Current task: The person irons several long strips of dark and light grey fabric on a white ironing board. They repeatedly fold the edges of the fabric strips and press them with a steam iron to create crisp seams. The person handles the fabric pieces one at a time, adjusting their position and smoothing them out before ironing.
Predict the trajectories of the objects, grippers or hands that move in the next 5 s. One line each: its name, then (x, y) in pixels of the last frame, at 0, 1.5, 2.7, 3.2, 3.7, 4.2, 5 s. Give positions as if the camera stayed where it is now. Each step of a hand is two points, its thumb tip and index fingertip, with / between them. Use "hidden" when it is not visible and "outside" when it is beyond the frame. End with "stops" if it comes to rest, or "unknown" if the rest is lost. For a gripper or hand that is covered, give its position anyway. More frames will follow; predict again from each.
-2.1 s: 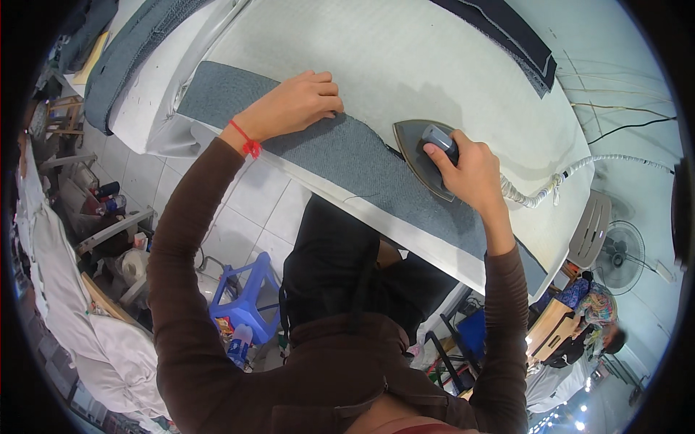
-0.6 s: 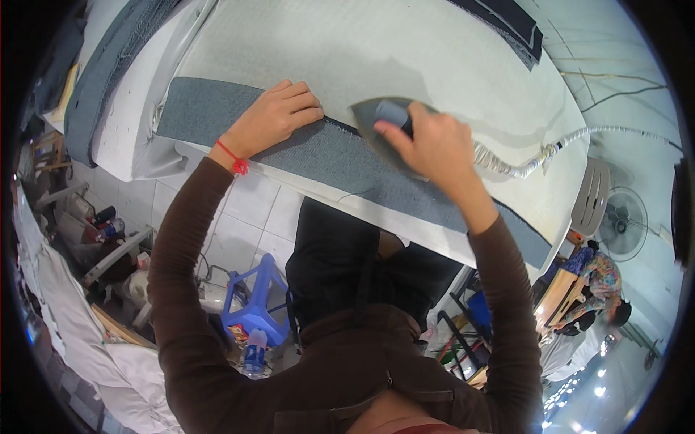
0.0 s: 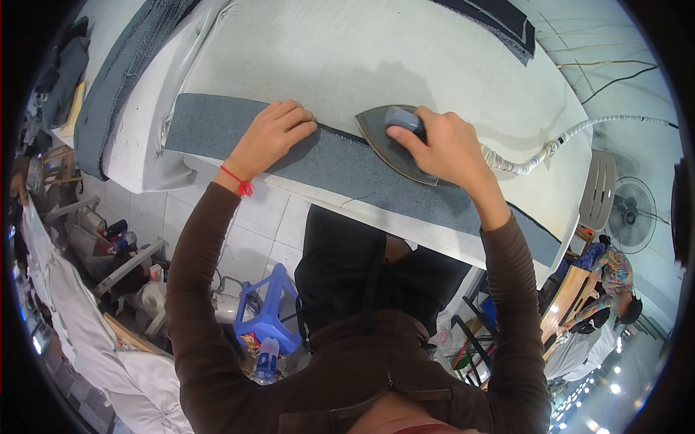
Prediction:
steam iron: (397, 140) (359, 137) (354, 136) (333, 133) (412, 37) stops
long grey and navy fabric strip: (353, 167) (333, 171) (328, 169) (325, 173) (379, 182) (421, 197) (463, 212)
left hand: (300, 134)/(311, 125) (280, 123)/(288, 115) (259, 123)/(265, 114) (258, 132)/(265, 120) (251, 117)/(262, 105) (241, 119)/(257, 103) (308, 117)/(305, 108)
right hand: (393, 130)/(420, 129) (336, 142)/(378, 134) (325, 139)/(368, 130) (305, 132)/(347, 120) (569, 156)/(570, 148) (545, 279)/(545, 276) (567, 266)/(566, 271)

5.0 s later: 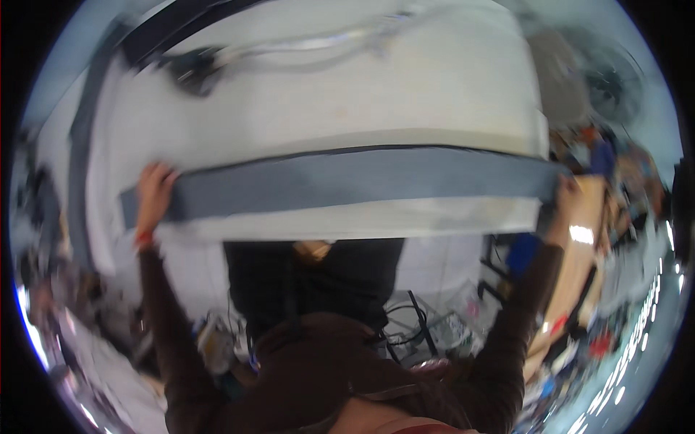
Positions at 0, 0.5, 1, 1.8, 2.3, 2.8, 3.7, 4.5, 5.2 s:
steam iron: (193, 71) (193, 71) (193, 71) (215, 66) (225, 113) (228, 152) (236, 147) (221, 159) (222, 161)
long grey and navy fabric strip: (347, 177) (313, 175) (274, 171) (245, 185) (241, 186) (252, 193) (255, 186) (248, 191) (239, 197)
left hand: (186, 170)/(182, 165) (152, 206)/(141, 202) (161, 182)/(158, 177) (189, 172)/(183, 169) (181, 177)/(183, 172) (183, 179)/(183, 174) (186, 177)/(199, 166) (181, 181)/(184, 172) (175, 176)/(173, 172)
right hand: (577, 178)/(580, 185) (444, 146)/(448, 133) (207, 166)/(205, 160) (182, 64)/(212, 50) (195, 108)/(229, 95) (203, 152)/(230, 137) (214, 152)/(238, 136) (204, 174)/(224, 152) (202, 172)/(220, 148)

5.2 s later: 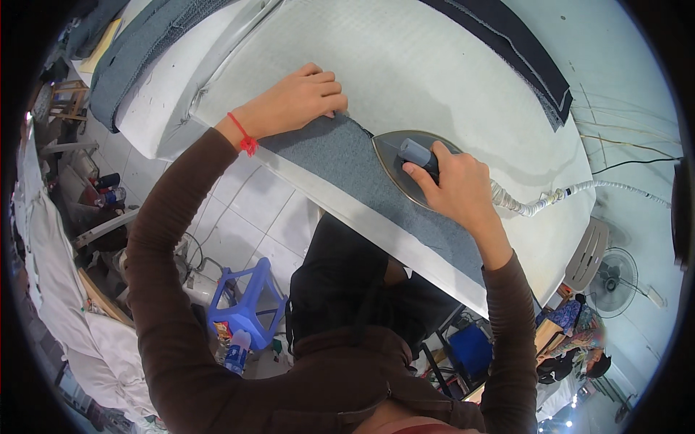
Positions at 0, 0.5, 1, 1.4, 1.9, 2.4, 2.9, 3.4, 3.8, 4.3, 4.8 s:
steam iron: (413, 164) (397, 149) (393, 151) (377, 141) (372, 139) (351, 126) (347, 122) (344, 122) (339, 119) (339, 121) (324, 115)
long grey and navy fabric strip: (418, 220) (418, 214) (417, 219) (410, 212) (406, 211) (397, 202) (393, 199) (392, 197) (390, 196) (393, 198) (396, 200)
left hand: (329, 115)/(335, 109) (319, 122)/(327, 118) (302, 103)/(305, 98) (290, 107)/(296, 102) (281, 100)/(291, 93) (278, 104)/(283, 97) (282, 103)/(286, 96) (281, 116)/(286, 99) (286, 92)/(280, 95) (285, 99)/(283, 98) (246, 98)/(234, 85)
right hand: (407, 167)/(435, 161) (391, 155)/(423, 153) (384, 148)/(418, 147) (369, 141)/(405, 140) (362, 135)/(398, 134) (345, 123)/(383, 120) (337, 116)/(376, 112) (333, 115)/(372, 111) (331, 114)/(370, 109) (330, 114)/(367, 107) (309, 105)/(350, 99)

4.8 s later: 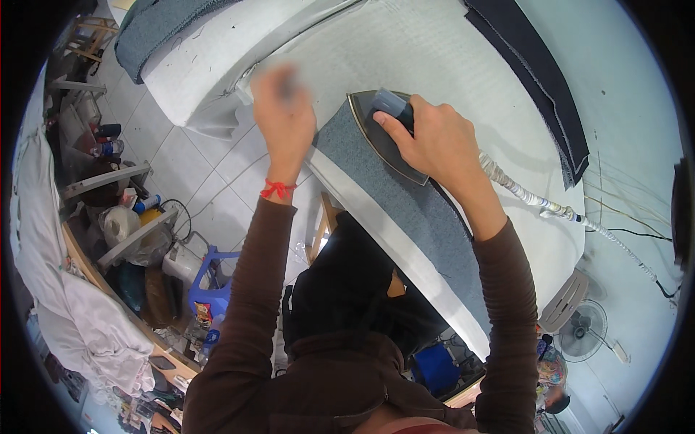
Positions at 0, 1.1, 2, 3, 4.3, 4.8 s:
steam iron: (389, 130) (528, 168) (563, 201) stops
long grey and navy fabric strip: (437, 230) (458, 243) (434, 237) (462, 260) stops
left hand: (304, 85)/(296, 68) (325, 84)/(319, 79) (317, 68)/(313, 64) (433, 201)/(446, 196) (433, 196)/(446, 194) (436, 201)/(447, 198)
right hand: (377, 116)/(413, 120) (526, 137)/(538, 141) (485, 330)/(484, 332) (449, 218)/(453, 212) (449, 203)/(453, 202) (447, 207)/(451, 206)

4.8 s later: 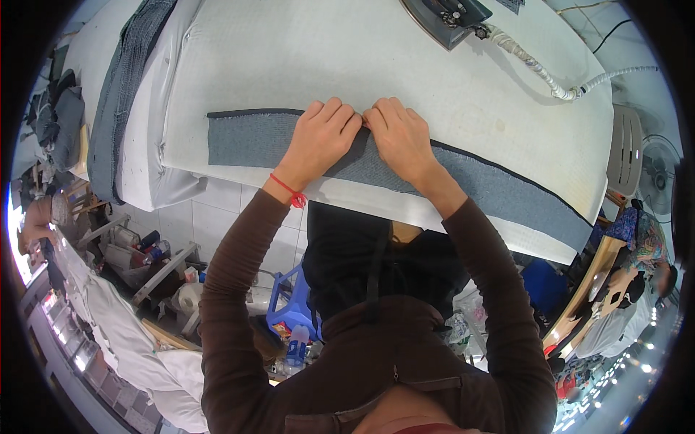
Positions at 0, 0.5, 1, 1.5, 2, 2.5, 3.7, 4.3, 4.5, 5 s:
steam iron: (446, 16) (446, 16) (446, 16) (439, 7) (421, 86) (412, 127) (364, 118) outside stops
long grey and navy fabric strip: (441, 169) (440, 172) (441, 171) (430, 170) (426, 166) (425, 175) (408, 174) (419, 158) (451, 168) (522, 213)
left hand: (349, 129)/(355, 119) (348, 154)/(353, 125) (360, 167)/(357, 125) (358, 171)/(353, 125) (363, 170)/(358, 124) (360, 161)/(360, 126) (208, 116)/(203, 117) (216, 103)/(205, 113) (217, 102)/(211, 106) (324, 148)/(322, 127)
right hand: (370, 125)/(372, 122) (379, 143)/(369, 126) (386, 170)/(372, 134) outside (409, 66)/(435, 66) (402, 130)/(427, 114) (344, 125)/(376, 109) (555, 88)/(556, 80) (545, 252)/(546, 251) (462, 250)/(476, 220)

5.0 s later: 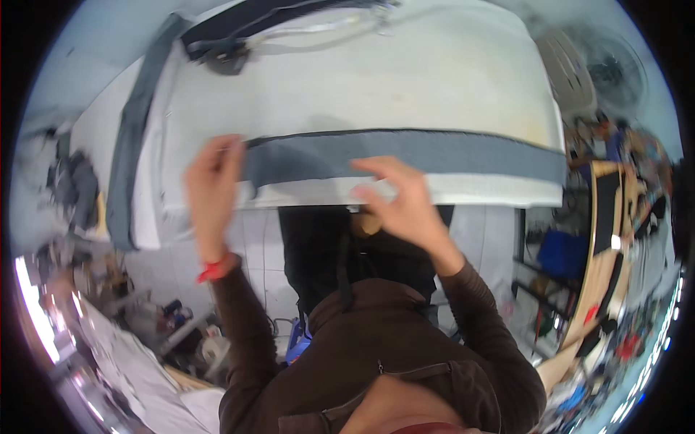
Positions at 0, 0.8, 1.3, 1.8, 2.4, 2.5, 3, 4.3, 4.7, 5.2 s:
long grey and navy fabric strip: (418, 150) (304, 168) (332, 159) (435, 146) (464, 175) (465, 174) (420, 169) (397, 172) (395, 169) (361, 154)
left hand: (239, 145)/(240, 136) (288, 142)/(286, 137) (326, 133)/(320, 127) (362, 132)/(359, 123) (366, 142)/(365, 139) (364, 141)/(361, 138) (263, 151)/(259, 147) (272, 158)/(266, 156) (274, 156)/(272, 154) (229, 156)/(228, 149)
right hand: (368, 195)/(369, 167) (310, 134)/(313, 124) (339, 116)/(342, 107) (563, 125)/(564, 131) (544, 194)/(544, 197) (548, 196)/(547, 200) (495, 169)/(496, 173) (506, 162)/(509, 165) (508, 158)/(512, 161) (488, 141)/(489, 138)

